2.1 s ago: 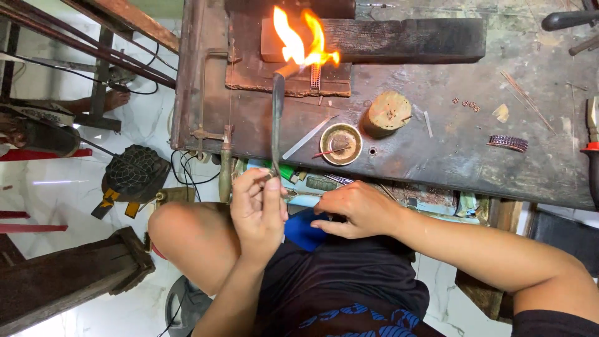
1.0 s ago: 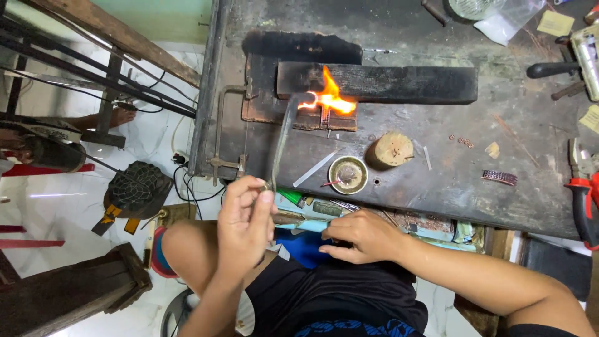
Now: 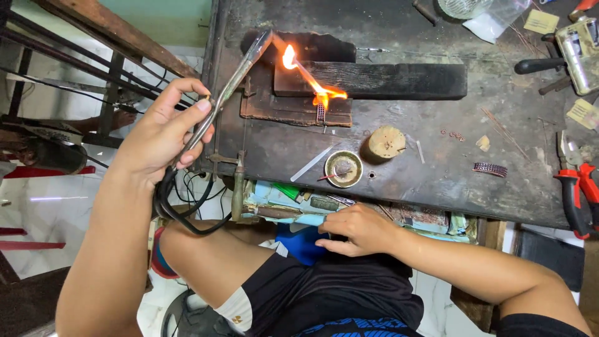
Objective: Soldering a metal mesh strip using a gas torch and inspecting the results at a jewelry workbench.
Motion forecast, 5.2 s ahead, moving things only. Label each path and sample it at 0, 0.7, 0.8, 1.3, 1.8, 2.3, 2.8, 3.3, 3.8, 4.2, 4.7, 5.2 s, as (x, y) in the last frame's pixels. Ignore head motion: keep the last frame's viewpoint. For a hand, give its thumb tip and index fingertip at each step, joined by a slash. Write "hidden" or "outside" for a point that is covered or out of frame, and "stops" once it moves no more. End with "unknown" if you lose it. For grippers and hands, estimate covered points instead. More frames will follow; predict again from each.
gas torch: (225, 95) (228, 92) (228, 92) (232, 125) (278, 147) (287, 152) (283, 146) (262, 130) (246, 117) (245, 120) (266, 134) (279, 139)
left hand: (205, 104)/(206, 88) (212, 105)/(215, 89) (212, 104)/(214, 90) (217, 147)/(215, 134) (271, 191)/(266, 180) (276, 196)/(274, 186) (265, 189)/(267, 177) (242, 163)/(248, 147) (223, 134)/(227, 121) (227, 141)/(229, 129) (259, 172)/(259, 163) (269, 183)/(271, 171)
right hand: (317, 244)/(324, 236) (319, 247)/(332, 239) (319, 246)/(332, 239) (317, 245)/(329, 237) (317, 245)/(324, 237) (317, 245)/(323, 237) (317, 245)/(325, 238) (318, 245)/(325, 237) (318, 245)/(326, 238) (319, 247)/(327, 238) (329, 260)/(330, 240) (329, 255)/(326, 239)

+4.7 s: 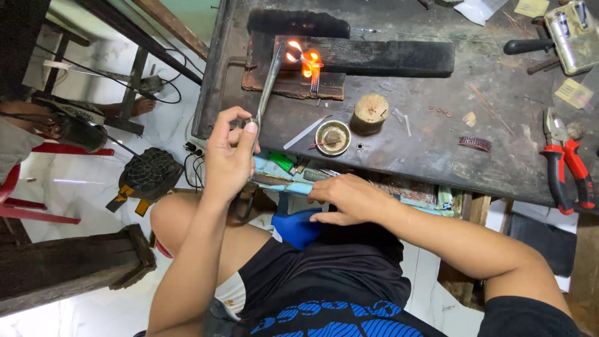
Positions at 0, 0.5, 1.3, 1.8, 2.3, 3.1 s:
gas torch: (263, 101) (275, 107) (183, 54) (199, 13) (213, 4) (213, 4)
steel tweezers: (303, 134) (303, 134) (303, 134) (303, 134) (303, 134) (287, 119)
light blue workbench drawer: (365, 189) (365, 189) (346, 202) (344, 193) (340, 203) (337, 195)
left hand: (250, 125)/(251, 118) (259, 137)/(262, 126) (185, 45)/(183, 48) (190, 87)/(190, 88) (197, 130)/(196, 129) (273, 125)/(272, 132)
right hand: (313, 220)/(317, 205) (314, 216)/(313, 203) (326, 206)/(319, 206) (319, 212)/(316, 209) (318, 240)/(326, 216) (316, 237)/(329, 215)

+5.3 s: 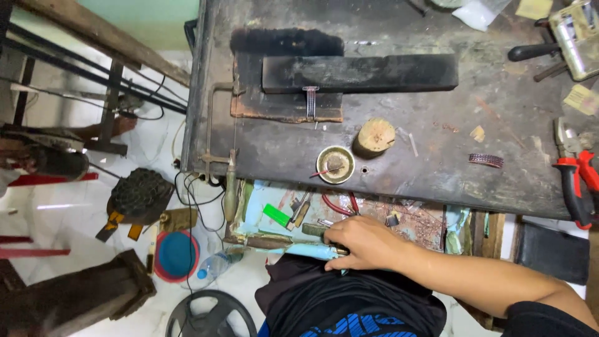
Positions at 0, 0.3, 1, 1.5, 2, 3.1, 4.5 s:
curved metal mesh strip: (311, 102) (311, 102) (311, 102) (312, 101) (318, 50) (317, 73) (368, 140)
steel tweezers: hidden (230, 116) (294, 75) (296, 78) (298, 55) (299, 95) (325, 155)
left hand: (54, 284)/(60, 263) (202, 120)/(213, 119) (273, 67)/(277, 73) (275, 69)/(280, 80) (280, 57)/(283, 70) (288, 105)/(283, 120) (299, 164)/(293, 176)

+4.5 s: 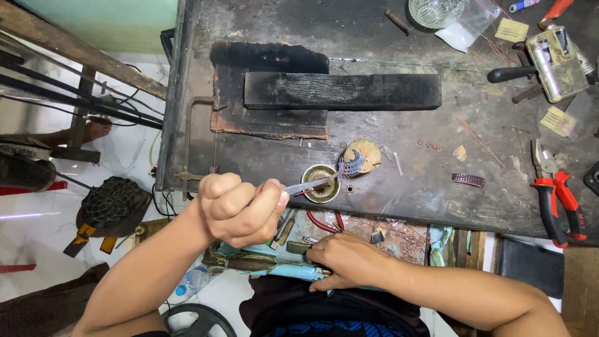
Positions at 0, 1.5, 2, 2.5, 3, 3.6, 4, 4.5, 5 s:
curved metal mesh strip: (352, 166) (312, 114) (301, 112) (285, 85) (285, 67) (291, 73) (285, 64) outside outside
steel tweezers: (307, 186) (281, 120) (263, 107) (250, 83) (252, 64) (257, 66) (249, 58) outside outside
left hand: (280, 195)/(273, 206) (257, 128)/(256, 134) (250, 109)/(251, 116) (237, 84)/(239, 92) (240, 65)/(243, 74) (243, 70)/(245, 73) (236, 63)/(239, 67) outside outside

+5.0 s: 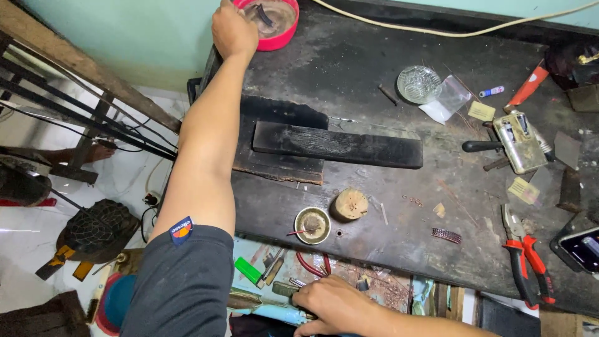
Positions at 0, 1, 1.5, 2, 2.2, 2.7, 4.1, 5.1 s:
curved metal mesh strip: (264, 16) (272, 20) (279, 17) (250, 17) (249, 16) (251, 17) (278, 131) (279, 131)
steel tweezers: (248, 11) (257, 10) (261, 10) (249, 26) (244, 33) (249, 37) (250, 133) (264, 211)
left hand: (242, 18)/(237, 12) (238, 11)/(239, 4) (246, 9)/(240, 7) (234, 21)/(232, 24) (232, 36)/(237, 33) (237, 41)/(245, 38) (242, 118)/(243, 124) (293, 137)/(269, 133)

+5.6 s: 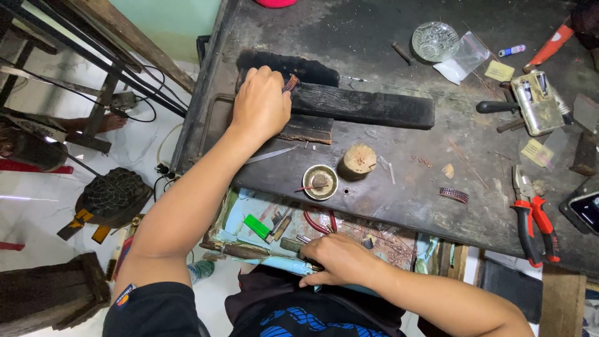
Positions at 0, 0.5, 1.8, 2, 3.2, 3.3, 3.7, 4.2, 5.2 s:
curved metal mesh strip: (290, 84) hidden outside outside hidden hidden (316, 100) (353, 203) (322, 180)
steel tweezers: (271, 154) (271, 154) (271, 154) (271, 154) (271, 154) (271, 154) (271, 154) (271, 154) (253, 83)
left hand: (287, 92)/(277, 89) outside outside outside unknown
right hand: (301, 288)/(317, 261) (299, 286)/(312, 259) (298, 288)/(310, 263) (298, 289)/(311, 264) (304, 286)/(312, 260) (306, 285)/(316, 260) (321, 228)/(322, 214) (349, 205)/(355, 193) (372, 233)/(329, 249)

